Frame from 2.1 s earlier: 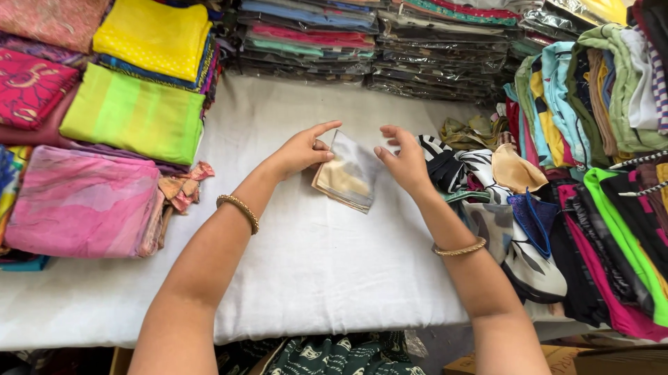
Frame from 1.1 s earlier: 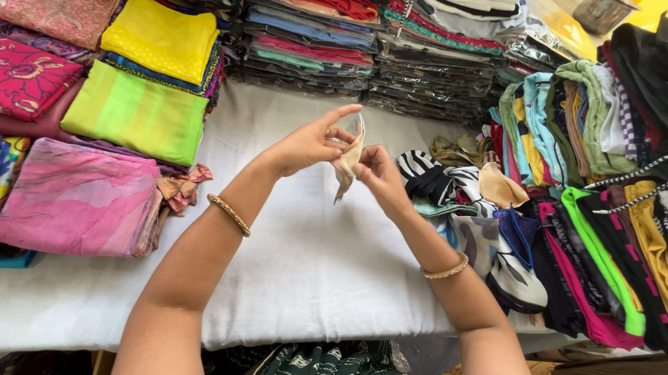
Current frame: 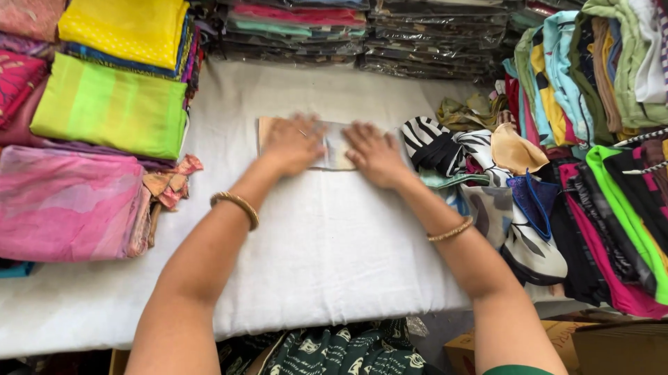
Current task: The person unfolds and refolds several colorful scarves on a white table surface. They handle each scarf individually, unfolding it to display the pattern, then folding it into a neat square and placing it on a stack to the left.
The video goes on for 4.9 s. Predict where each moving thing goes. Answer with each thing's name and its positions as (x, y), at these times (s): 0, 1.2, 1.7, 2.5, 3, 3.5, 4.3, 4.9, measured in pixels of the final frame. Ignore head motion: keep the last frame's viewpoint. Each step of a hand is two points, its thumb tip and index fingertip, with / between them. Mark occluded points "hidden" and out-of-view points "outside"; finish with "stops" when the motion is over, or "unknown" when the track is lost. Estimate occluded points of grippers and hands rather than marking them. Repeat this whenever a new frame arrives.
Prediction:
grey and peach scarf: (329, 146) (328, 142) (317, 138) (295, 140) (304, 146) (304, 147) (268, 95) outside
left hand: (329, 150)/(327, 127) (299, 137)/(294, 112) (270, 116)/(272, 103) (290, 111)/(290, 104) (284, 124)/(273, 119) (298, 126)/(292, 97) (253, 76)/(274, 63) (1, 1)/outside
right hand: (344, 154)/(343, 129) (375, 134)/(382, 117) (367, 120)/(367, 117) (311, 104)/(309, 104) (335, 127)/(340, 119) (315, 129)/(324, 114) (325, 133)/(324, 118) (318, 140)/(313, 126)

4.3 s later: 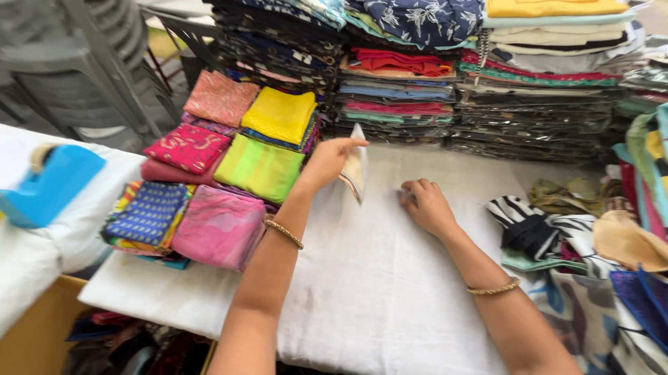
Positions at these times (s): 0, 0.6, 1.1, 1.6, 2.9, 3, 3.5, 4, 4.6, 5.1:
grey and peach scarf: (355, 167) (216, 95) (212, 89) (201, 109) stops
black and white striped scarf: (524, 227) (524, 227) (524, 227) (524, 227) (524, 227) (524, 227) (398, 225) (411, 182) (402, 200) (407, 200)
left hand: (348, 152)/(365, 143) (216, 109)/(190, 92) (217, 99)/(190, 84) (400, 194)/(397, 174) (349, 158)/(361, 160) (351, 161)/(363, 166) (403, 204)/(416, 182) (353, 173)/(359, 168) (380, 201)/(387, 192) (383, 252)/(396, 234)
right hand: (404, 199)/(405, 186) (397, 205)/(394, 193) (399, 201)/(396, 189) (414, 190)/(409, 178) (421, 198)/(414, 186) (398, 218)/(391, 202) (432, 181)/(424, 174) (540, 155)/(534, 168) (469, 181)/(466, 168) (457, 247)/(447, 234)

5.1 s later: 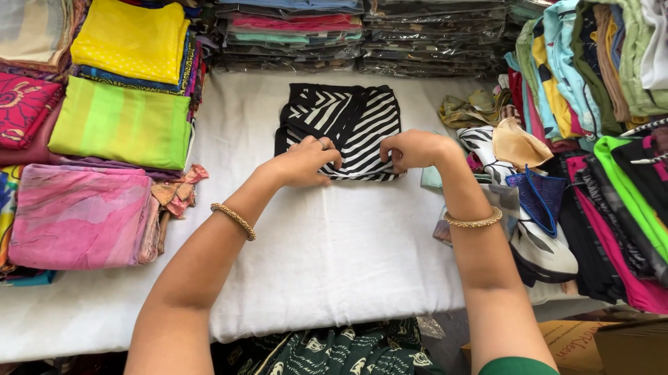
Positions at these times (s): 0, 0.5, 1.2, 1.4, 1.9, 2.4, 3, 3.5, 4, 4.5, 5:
black and white striped scarf: (342, 130) (348, 127) (360, 142) (362, 141) (381, 137) (374, 129) (356, 122) (270, 110) (266, 112) (278, 122) (345, 159)
left hand: (327, 190)/(337, 169) (306, 145)/(312, 137) (334, 138)/(334, 122) (333, 135)/(339, 130) (338, 126)/(349, 124) (287, 78)/(294, 68) (165, 29)/(160, 23) (91, 17)/(94, 14) (101, 19)/(108, 26) (161, 38)/(132, 10) (349, 126)/(356, 87)
right hand: (398, 171)/(386, 160) (416, 153)/(410, 147) (346, 130)/(344, 129) (350, 123)/(346, 125) (365, 111)/(364, 110) (469, 59)/(473, 53) (552, 68)/(554, 54) (654, 79)/(663, 74) (381, 165)/(377, 157) (365, 165)/(358, 160) (361, 126)/(363, 112)

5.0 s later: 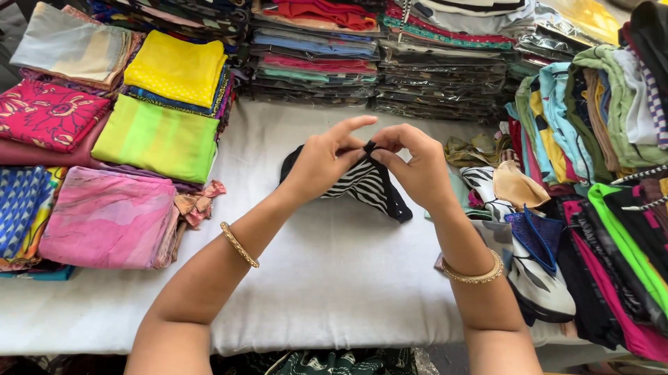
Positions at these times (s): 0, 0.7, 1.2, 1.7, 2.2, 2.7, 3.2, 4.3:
black and white striped scarf: (357, 182) (384, 160) (396, 163) (369, 110) (350, 175) (348, 172) (351, 170) (359, 173)
left hand: (363, 153)/(372, 119) (329, 158)/(336, 156) (307, 127)/(297, 114) (288, 100)/(294, 69) (277, 217)/(284, 198) (299, 150)/(293, 146) (344, 177)/(354, 162) (360, 159)/(365, 137)
right hand: (374, 154)/(376, 141) (445, 123)/(451, 118) (516, 113)/(528, 110) (473, 106)/(482, 102) (429, 216)/(425, 210) (409, 152)/(410, 150) (394, 159)/(395, 150) (378, 169)/(378, 123)

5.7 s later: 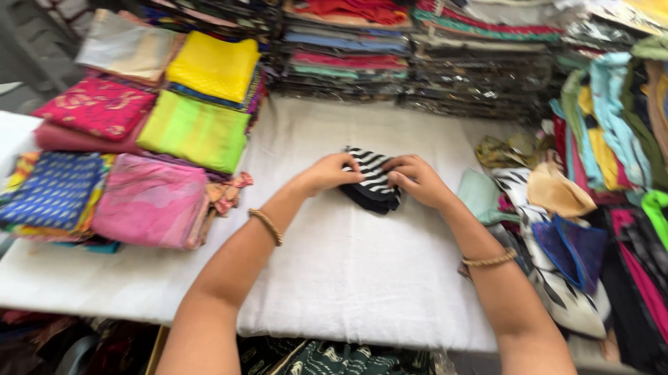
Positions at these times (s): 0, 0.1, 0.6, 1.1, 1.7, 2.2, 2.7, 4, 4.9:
black and white striped scarf: (371, 179) (371, 181) (350, 161) (222, 104) (203, 126) (194, 125) stops
green and yellow marbled scarf: (506, 152) (506, 152) (506, 152) (506, 152) (506, 152) (506, 152) (506, 152) (506, 152) (348, 227)
mint green cloth: (480, 195) (480, 195) (480, 195) (480, 195) (480, 195) (480, 195) (480, 195) (470, 189) (501, 187)
left hand: (361, 179)/(358, 175) (366, 175)/(358, 166) (354, 150)/(360, 134) (205, 113)/(198, 86) (192, 138)/(175, 117) (237, 129)/(197, 100) (378, 212)/(375, 176) (360, 180)/(365, 173) (381, 196)/(383, 181)
right hand: (391, 177)/(389, 185) (394, 172)/(389, 178) (405, 163)/(402, 160) (398, 174)/(397, 164) (398, 176)/(397, 165) (398, 177)/(397, 164) (434, 162)/(440, 144) (451, 224)/(443, 191) (388, 193)/(392, 180)

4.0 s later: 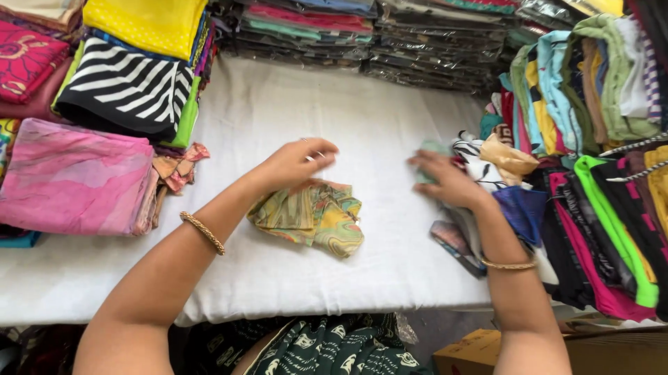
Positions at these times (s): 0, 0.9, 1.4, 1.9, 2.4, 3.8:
green and yellow marbled scarf: (310, 216) (321, 203) (316, 135) (340, 111) (370, 67) (344, 175)
mint green cloth: (433, 161) (484, 163) stops
left hand: (330, 155)/(332, 147) (358, 172)/(359, 156) (264, 4)/(249, 16) outside (214, 42)/(215, 35) (258, 133)/(255, 127)
right hand: (413, 195)/(405, 164) (365, 168)/(368, 155) (394, 140)/(389, 131) (465, 60)/(469, 49) (516, 114)/(518, 105) (441, 163)/(441, 157)

